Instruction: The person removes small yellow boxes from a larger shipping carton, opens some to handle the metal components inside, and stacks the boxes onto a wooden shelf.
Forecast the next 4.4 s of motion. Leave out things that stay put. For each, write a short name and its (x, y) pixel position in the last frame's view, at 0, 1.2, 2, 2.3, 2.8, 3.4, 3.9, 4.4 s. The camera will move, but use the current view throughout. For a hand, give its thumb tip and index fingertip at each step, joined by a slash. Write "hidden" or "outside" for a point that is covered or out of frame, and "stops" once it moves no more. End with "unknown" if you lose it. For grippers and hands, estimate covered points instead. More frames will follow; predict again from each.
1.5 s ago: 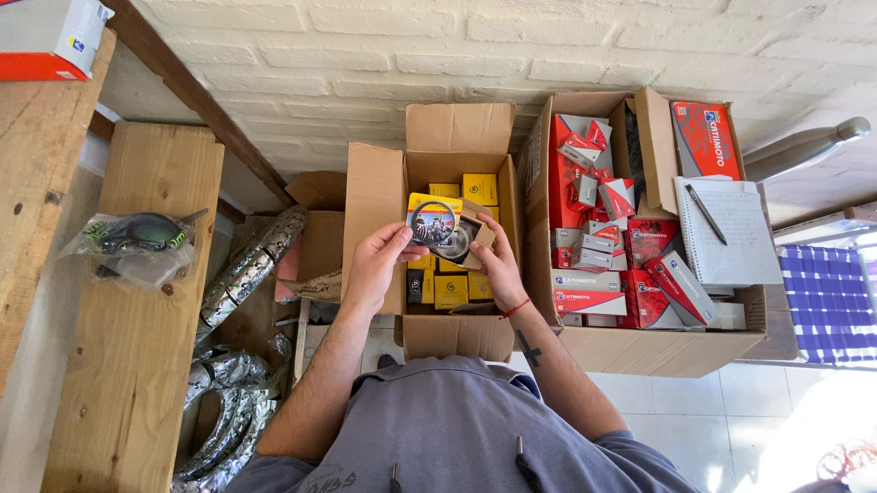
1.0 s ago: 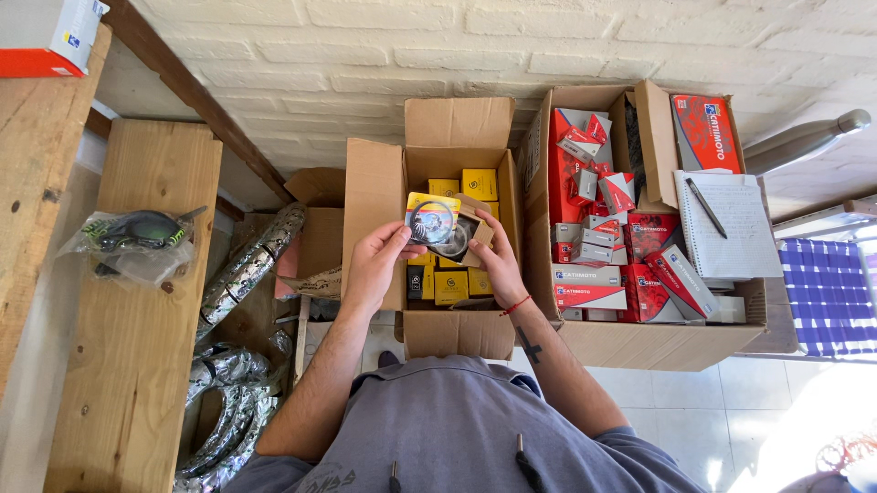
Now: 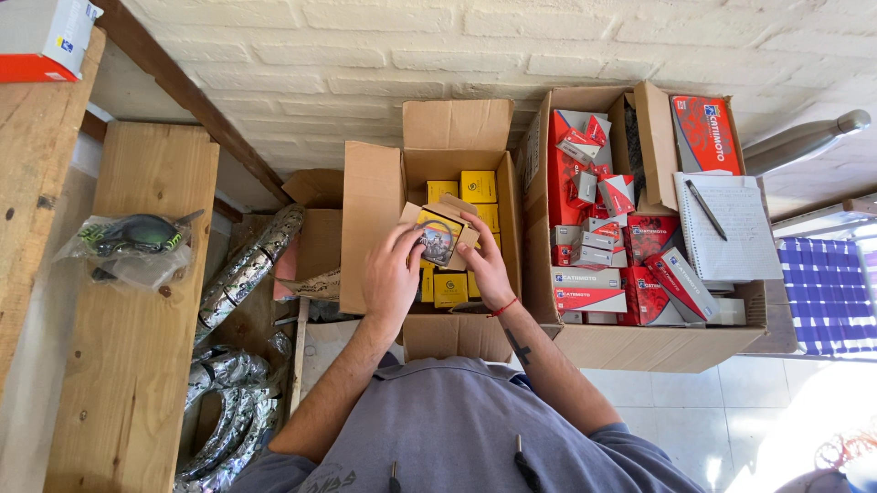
small yellow product box: (440, 236) (429, 233) (430, 245) (422, 248) (392, 258) (384, 270) (374, 312) (329, 456)
left hand: (421, 247)/(420, 231) (427, 241)/(408, 223) (426, 268)/(433, 246) (420, 284)/(429, 260) (345, 245)/(377, 224) (338, 250)/(383, 228) (349, 342)/(341, 298) outside/(265, 485)
right hand: (460, 245)/(465, 213) (418, 302)/(453, 212) (416, 284)/(458, 224) (407, 289)/(445, 229) (399, 291)/(427, 252) (392, 306)/(410, 269) (410, 349)/(410, 301) (360, 492)/(304, 416)

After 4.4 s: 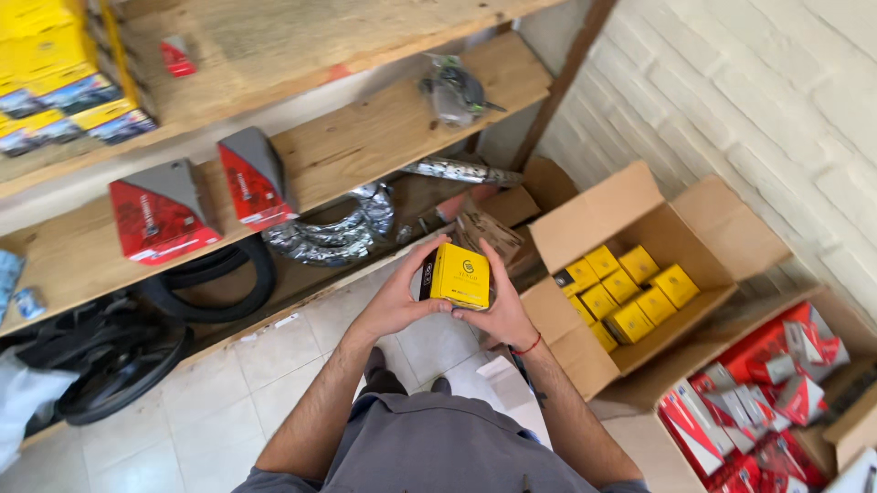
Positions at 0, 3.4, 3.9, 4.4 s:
small yellow product box: (458, 277) outside outside hidden
right hand: (453, 311)/(484, 239) outside (384, 307)/(387, 304) (412, 436)/(412, 438)

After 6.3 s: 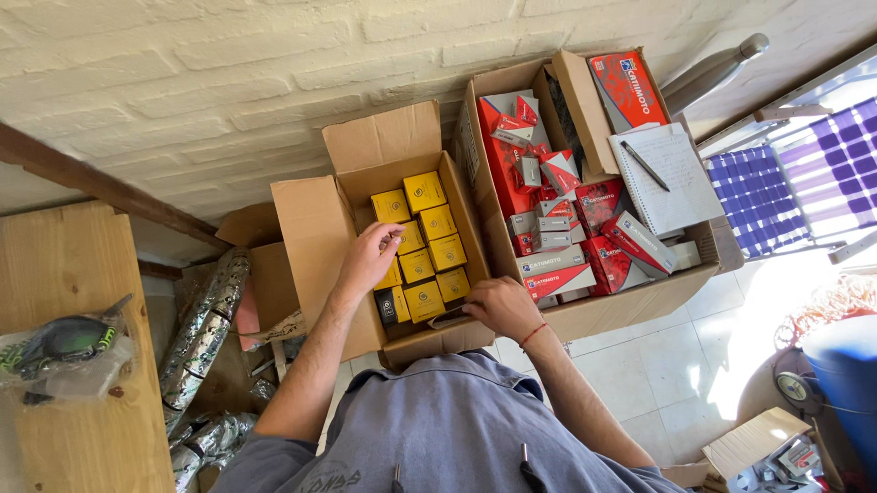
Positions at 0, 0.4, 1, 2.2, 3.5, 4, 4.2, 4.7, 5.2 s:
small yellow product box: (423, 190) (423, 190) (420, 194) (423, 240) (409, 256) (407, 262) (409, 273) (396, 273) (408, 276)
left hand: (399, 239)/(404, 230) (414, 214)/(415, 190) (417, 217)/(411, 194) (399, 270)/(402, 216) (366, 250)/(388, 224) (363, 259)/(391, 240) (367, 262)/(401, 255) (387, 286)/(372, 238) (435, 306)/(378, 262)
right hand: (467, 312)/(468, 308) (444, 271)/(438, 265) (446, 268)/(443, 263) (437, 245)/(431, 222) (432, 279)/(445, 252) (429, 284)/(442, 257) (430, 281)/(443, 254) (424, 299)/(432, 253) (397, 297)/(443, 251)

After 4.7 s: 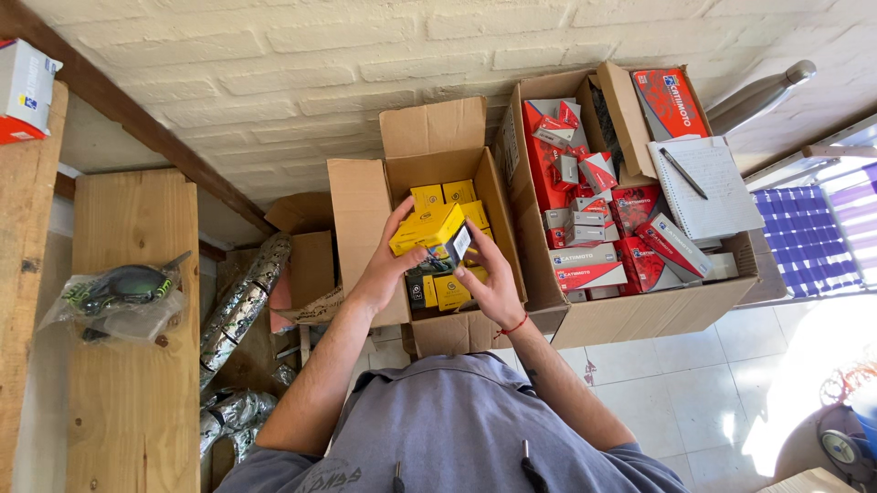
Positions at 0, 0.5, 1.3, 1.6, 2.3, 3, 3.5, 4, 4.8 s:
small yellow product box: (433, 238) (445, 241) (473, 259) (479, 276) (462, 284) (439, 278) (440, 275) (441, 284) (446, 288)
left hand: (426, 244)/(415, 204) (468, 268)/(420, 218) (492, 293)/(448, 235) (504, 313)/(452, 251) (476, 322)/(433, 259) (441, 313)/(442, 250) (436, 309)/(446, 261) (443, 313)/(441, 277) (445, 314)/(445, 282)
right hand: (457, 266)/(469, 223) (432, 263)/(481, 218) (466, 283)/(488, 236) (469, 306)/(490, 253) (454, 306)/(473, 264) (428, 301)/(446, 262) (426, 298)/(449, 259) (431, 307)/(443, 263) (436, 313)/(448, 269)

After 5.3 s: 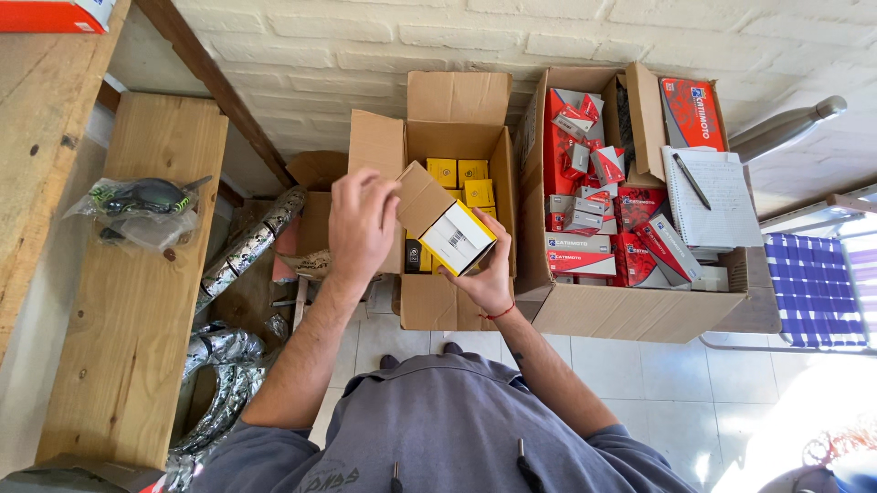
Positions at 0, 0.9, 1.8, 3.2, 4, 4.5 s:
small yellow product box: (456, 238) (446, 245) (441, 248) (452, 237) stops
packet of piston rings: hidden hidden (440, 248) (410, 216) (417, 225) (412, 220)
left hand: (397, 199)/(391, 182) (433, 274)/(427, 211) (403, 233)/(408, 206) (398, 235)/(397, 231) (406, 244)/(403, 243) (401, 245)/(401, 231)
right hand: (438, 268)/(485, 217) (443, 252)/(472, 195) (458, 255)/(463, 216) (463, 246)/(473, 216) stops

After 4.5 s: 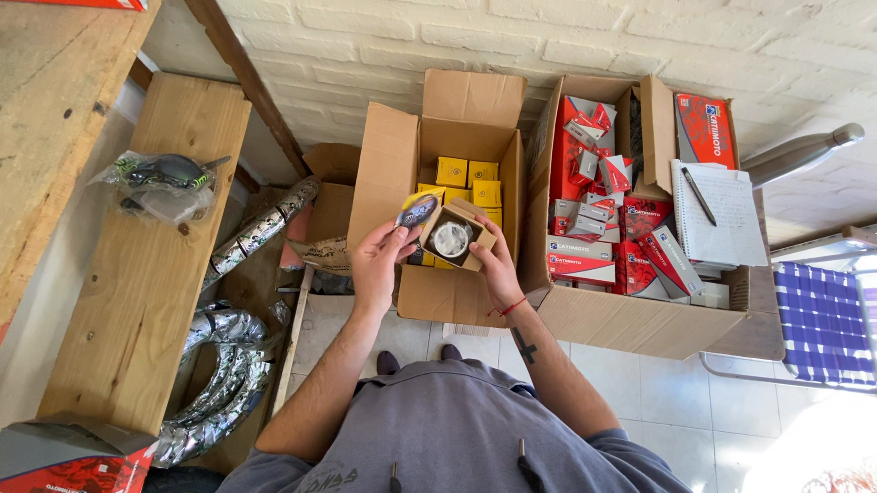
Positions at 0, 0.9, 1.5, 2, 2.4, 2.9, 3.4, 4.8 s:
small yellow product box: (454, 236) (452, 236) (443, 238) (442, 239) (428, 243) (421, 233) (438, 244) (313, 365)
packet of piston rings: (418, 211) (434, 230) (440, 239) (439, 241) (432, 244) (424, 237) hidden hidden
left hand: (406, 234)/(407, 221) (419, 249)/(423, 245) (427, 249)/(422, 233) (394, 227)/(395, 216) (423, 249)/(404, 224) (422, 239)/(392, 224) (400, 239)/(420, 226) (259, 375)/(286, 329)
right hand: (471, 245)/(478, 217) (469, 245)/(476, 216) (458, 245)/(466, 214) (459, 244)/(464, 212) (476, 236)/(454, 208) (416, 291)/(443, 212) (427, 286)/(453, 218) (337, 390)/(325, 324)

